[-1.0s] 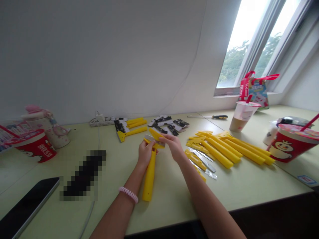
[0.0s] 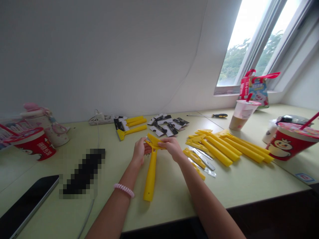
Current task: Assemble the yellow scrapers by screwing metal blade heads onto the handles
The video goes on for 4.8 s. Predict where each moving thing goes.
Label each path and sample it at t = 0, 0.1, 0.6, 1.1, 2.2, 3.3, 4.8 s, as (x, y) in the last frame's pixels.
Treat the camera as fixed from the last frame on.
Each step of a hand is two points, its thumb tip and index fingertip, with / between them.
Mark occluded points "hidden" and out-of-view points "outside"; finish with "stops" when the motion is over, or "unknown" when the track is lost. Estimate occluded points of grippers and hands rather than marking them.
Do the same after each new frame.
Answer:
yellow scraper handle with blade: (152, 171) (152, 171) (151, 172) (151, 172) (147, 168) (144, 158) (148, 172)
yellow blade clamp plate: (155, 141) (154, 141) (152, 143) (153, 144) (156, 142) (142, 135) (156, 143)
left hand: (147, 139)/(150, 140) (147, 140)/(150, 141) (146, 141)/(149, 141) (146, 141)/(149, 141) (157, 141)/(158, 145) (146, 137)/(146, 140) (162, 147)/(162, 152)
right hand: (158, 143)/(156, 144) (159, 143)/(157, 144) (157, 142)/(154, 141) (158, 143)/(155, 140) (160, 141)/(157, 139) (169, 135)/(168, 132) (158, 142)/(157, 143)

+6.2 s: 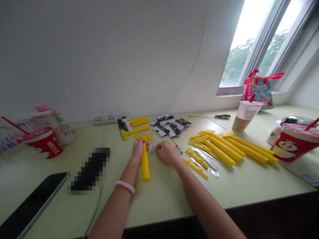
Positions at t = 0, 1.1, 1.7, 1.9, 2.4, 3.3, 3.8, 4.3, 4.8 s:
yellow scraper handle with blade: (145, 158) (149, 165) (148, 166) (148, 166) (148, 168) (154, 148) (143, 157) (141, 151) (142, 154)
yellow blade clamp plate: (144, 137) (155, 141) (156, 140) (156, 140) (155, 141) (156, 140) (153, 134) (150, 129) (152, 134)
left hand: (144, 138)/(145, 140) (157, 142)/(158, 145) (158, 141)/(159, 145) (158, 141)/(159, 144) (157, 152)/(161, 143) (153, 153)/(162, 144) (150, 145)/(154, 135) (149, 139)/(146, 130) (151, 142)/(148, 134)
right hand: (159, 151)/(157, 152) (161, 143)/(162, 143) (161, 141)/(161, 140) (163, 141)/(162, 140) (163, 142)/(162, 138) (163, 141)/(163, 137) (165, 135)/(159, 133) (159, 142)/(158, 144) (162, 136)/(160, 137)

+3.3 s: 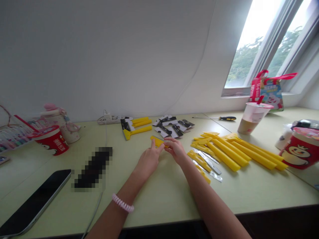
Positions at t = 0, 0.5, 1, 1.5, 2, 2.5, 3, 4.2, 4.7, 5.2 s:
yellow scraper handle with blade: (156, 149) (144, 157) (142, 152) (144, 154) (148, 160) (148, 160) (146, 159) (144, 157) stops
yellow blade clamp plate: (158, 141) (155, 135) (152, 130) (154, 134) (161, 139) (161, 139) (160, 137) (156, 135) stops
left hand: (155, 154)/(164, 145) (151, 146)/(155, 136) (151, 140)/(148, 131) (153, 142)/(150, 134) (159, 149)/(159, 140) (160, 150)/(160, 141) (156, 146)/(156, 137) (154, 143)/(153, 134) (150, 140)/(147, 132) (152, 141)/(150, 132)
right hand: (165, 142)/(165, 138) (166, 136)/(161, 134) (161, 143)/(159, 145) (164, 137)/(162, 138) (163, 134)/(159, 128) (164, 135)/(159, 129) (166, 136)/(163, 137) (164, 137)/(163, 139) (161, 144)/(160, 143) (163, 145)/(162, 146)

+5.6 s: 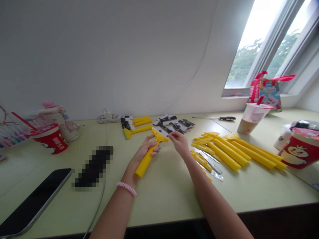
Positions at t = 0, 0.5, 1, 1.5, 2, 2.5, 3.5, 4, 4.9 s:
small clear screwdriver with red band: hidden hidden hidden (178, 142) (177, 139) (173, 134) stops
left hand: (158, 143)/(156, 136) (163, 148)/(162, 140) (164, 148)/(163, 141) (157, 142)/(153, 135) (154, 141)/(150, 135) (158, 143)/(154, 137) (159, 146)/(156, 138) stops
right hand: (169, 135)/(169, 137) (165, 136)/(166, 137) (165, 137)/(166, 138) (178, 141)/(179, 141) (177, 140)/(179, 141) (175, 133)/(173, 132) (174, 133)/(176, 136) (177, 132)/(174, 132) (177, 133)/(177, 132)

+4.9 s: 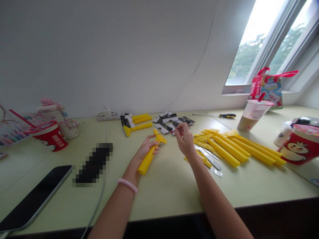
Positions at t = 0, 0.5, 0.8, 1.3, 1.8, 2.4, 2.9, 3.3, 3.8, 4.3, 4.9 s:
yellow blade clamp plate: (160, 137) (160, 137) (160, 137) (160, 137) (160, 137) (160, 137) (160, 136) (159, 137) (153, 133) stops
small clear screwdriver with red band: (174, 132) (174, 132) (174, 133) (173, 132) (173, 133) (173, 133) (173, 132) (172, 133) (176, 132) (178, 142) (179, 144)
left hand: (159, 143)/(156, 135) (159, 143)/(156, 135) (160, 143)/(156, 135) (159, 143)/(156, 134) (159, 143)/(156, 134) (158, 143)/(156, 134) (158, 143)/(156, 134) (158, 143)/(156, 133) (154, 139)/(150, 131) stops
right hand: (177, 130)/(177, 129) (177, 130)/(176, 129) (178, 131)/(177, 129) (177, 131)/(176, 130) (176, 131)/(176, 130) (175, 130)/(174, 131) (176, 129)/(175, 132) (173, 132)/(173, 132) (176, 132)/(174, 132) (165, 141)/(164, 141) (163, 144)/(162, 145)

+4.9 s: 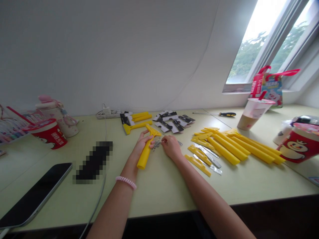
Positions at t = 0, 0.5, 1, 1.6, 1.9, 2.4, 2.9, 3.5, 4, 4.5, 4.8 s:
yellow blade clamp plate: (154, 131) (158, 132) (161, 133) (157, 132) stops
small clear screwdriver with red band: (179, 142) hidden hidden (173, 138) (175, 138) (174, 131) (174, 131) (174, 131) (175, 130) stops
left hand: (154, 136)/(149, 130) (158, 139)/(155, 131) (160, 141)/(158, 132) (156, 138)/(153, 131) (153, 137)/(148, 131) (154, 137)/(149, 131) (154, 137)/(149, 130) (156, 139)/(152, 131) stops
right hand: (163, 142)/(162, 143) (167, 135)/(166, 137) (166, 136)/(167, 137) (173, 138)/(174, 138) (178, 138)/(179, 139) (175, 129)/(174, 130) (175, 129)/(174, 130) (176, 130)/(174, 132) (176, 128)/(178, 132) (175, 128)/(179, 134) (181, 126)/(178, 129)

